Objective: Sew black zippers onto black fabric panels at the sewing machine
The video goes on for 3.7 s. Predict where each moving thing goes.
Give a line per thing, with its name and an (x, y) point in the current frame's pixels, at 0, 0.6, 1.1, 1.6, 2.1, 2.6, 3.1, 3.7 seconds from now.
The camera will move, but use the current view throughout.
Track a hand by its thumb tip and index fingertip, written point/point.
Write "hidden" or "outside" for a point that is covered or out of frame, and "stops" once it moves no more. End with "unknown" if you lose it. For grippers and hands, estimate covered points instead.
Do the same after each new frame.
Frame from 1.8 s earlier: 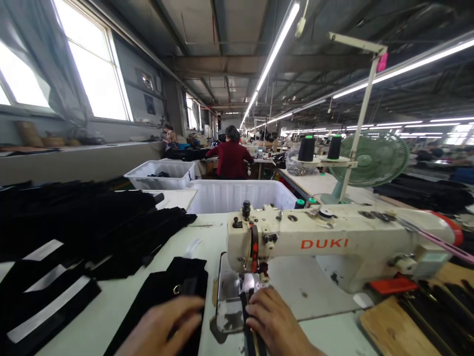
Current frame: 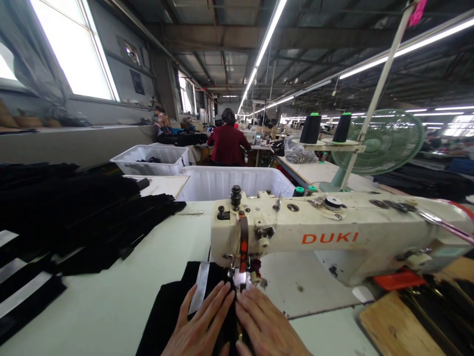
black fabric panel with white label and gold ring: (181, 312) (181, 313) (182, 314) (178, 317) (179, 309) (177, 311) (177, 309) (175, 346)
black zipper with gold teeth: (238, 328) (239, 328) (240, 328) (239, 330) (240, 328) (241, 325) (242, 323) outside
left hand: (214, 330)/(234, 297) (214, 332)/(230, 299) (216, 334)/(232, 298) (212, 339)/(235, 295) (214, 331)/(233, 290) (219, 331)/(232, 288) (219, 327)/(232, 285) outside
right hand: (238, 340)/(235, 306) (235, 343)/(234, 306) (239, 340)/(233, 306) (241, 340)/(233, 306) (239, 307)/(232, 289) (243, 301)/(232, 284) (245, 303)/(232, 286) outside

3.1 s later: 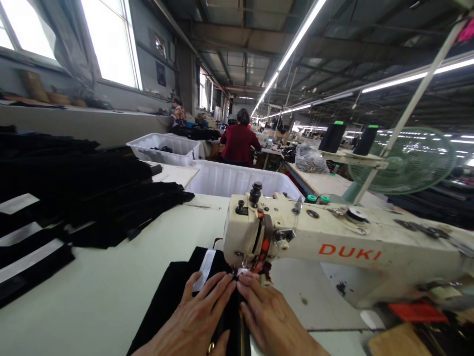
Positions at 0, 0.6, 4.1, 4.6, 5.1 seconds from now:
black fabric panel with white label and gold ring: (178, 299) (174, 355) hidden hidden hidden
black zipper with gold teeth: (242, 326) outside (240, 329) (239, 318) (241, 320)
left hand: (219, 326)/(237, 285) outside unknown
right hand: (247, 306)/(236, 286) outside (241, 306)/(232, 290) (256, 304)/(235, 285) (252, 294)/(243, 283)

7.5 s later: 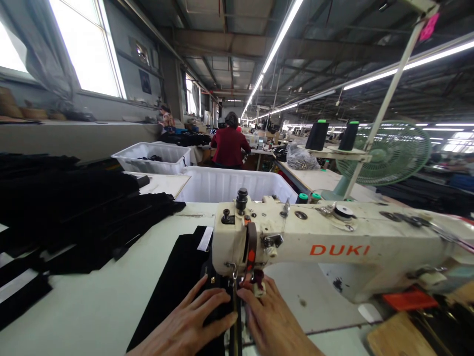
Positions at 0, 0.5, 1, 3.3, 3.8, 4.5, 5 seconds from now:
black fabric panel with white label and gold ring: (184, 285) (185, 275) (188, 268) hidden (288, 318) (291, 334) (288, 320)
black zipper with gold teeth: (236, 311) (234, 302) (235, 293) hidden (233, 317) (235, 343) (236, 331)
plain black fabric panel: hidden hidden hidden (108, 235) (139, 300) (178, 335) (180, 321)
left hand: (223, 352)/(246, 313) (216, 333)/(238, 310) (224, 343)/(239, 295) (111, 229)/(109, 222) (147, 322)/(147, 329) outside/(233, 323) outside/(237, 311)
right hand: (254, 310)/(236, 294) (252, 321)/(232, 310) (253, 316)/(233, 295) unknown

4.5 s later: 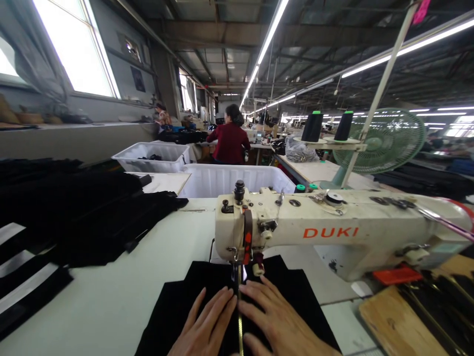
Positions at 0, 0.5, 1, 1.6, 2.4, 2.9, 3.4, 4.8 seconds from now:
black fabric panel with white label and gold ring: (289, 307) (286, 296) (285, 294) (284, 293) (283, 285) (294, 330) (300, 319) (296, 333)
black zipper with gold teeth: (240, 316) (240, 307) (240, 303) (239, 304) (239, 300) (242, 329) (249, 318) (242, 328)
plain black fabric panel: (189, 311) (190, 301) (191, 296) (190, 297) (187, 293) outside (184, 338) (178, 354)
left hand: (237, 343)/(237, 300) (236, 333)/(240, 291) (234, 326)/(241, 293) (231, 320)/(242, 293) (231, 319)/(240, 279) outside outside outside
right hand: (246, 338)/(234, 304) (249, 323)/(237, 297) (246, 321)/(236, 296) (245, 320)/(236, 296) (246, 302)/(234, 279) outside outside outside

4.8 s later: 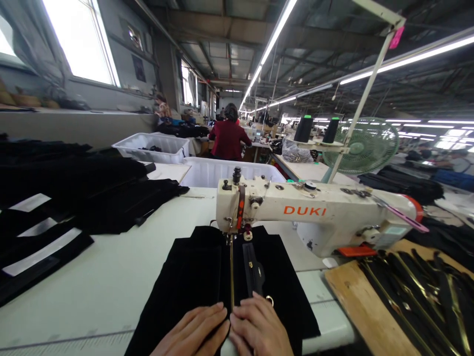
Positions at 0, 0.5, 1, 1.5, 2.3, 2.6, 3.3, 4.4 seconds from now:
black fabric panel with white label and gold ring: (273, 282) (268, 265) (264, 252) (264, 247) (264, 244) (265, 244) (266, 244) (262, 238)
black zipper with gold teeth: (232, 277) (231, 260) (231, 247) (228, 242) (230, 240) (230, 242) (228, 242) (229, 238)
plain black fabric panel: (185, 287) (190, 264) (193, 247) (195, 234) (195, 232) (196, 231) (196, 234) (194, 227)

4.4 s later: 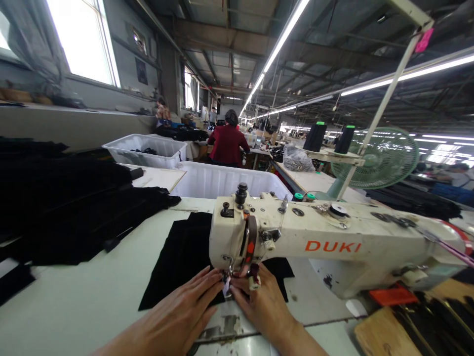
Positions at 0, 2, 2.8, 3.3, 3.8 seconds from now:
black fabric panel with white label and gold ring: (270, 275) outside hidden hidden hidden
black zipper with gold teeth: (227, 275) outside outside outside hidden
plain black fabric panel: (181, 259) outside hidden hidden hidden
right hand: (234, 285)/(229, 285) outside unknown

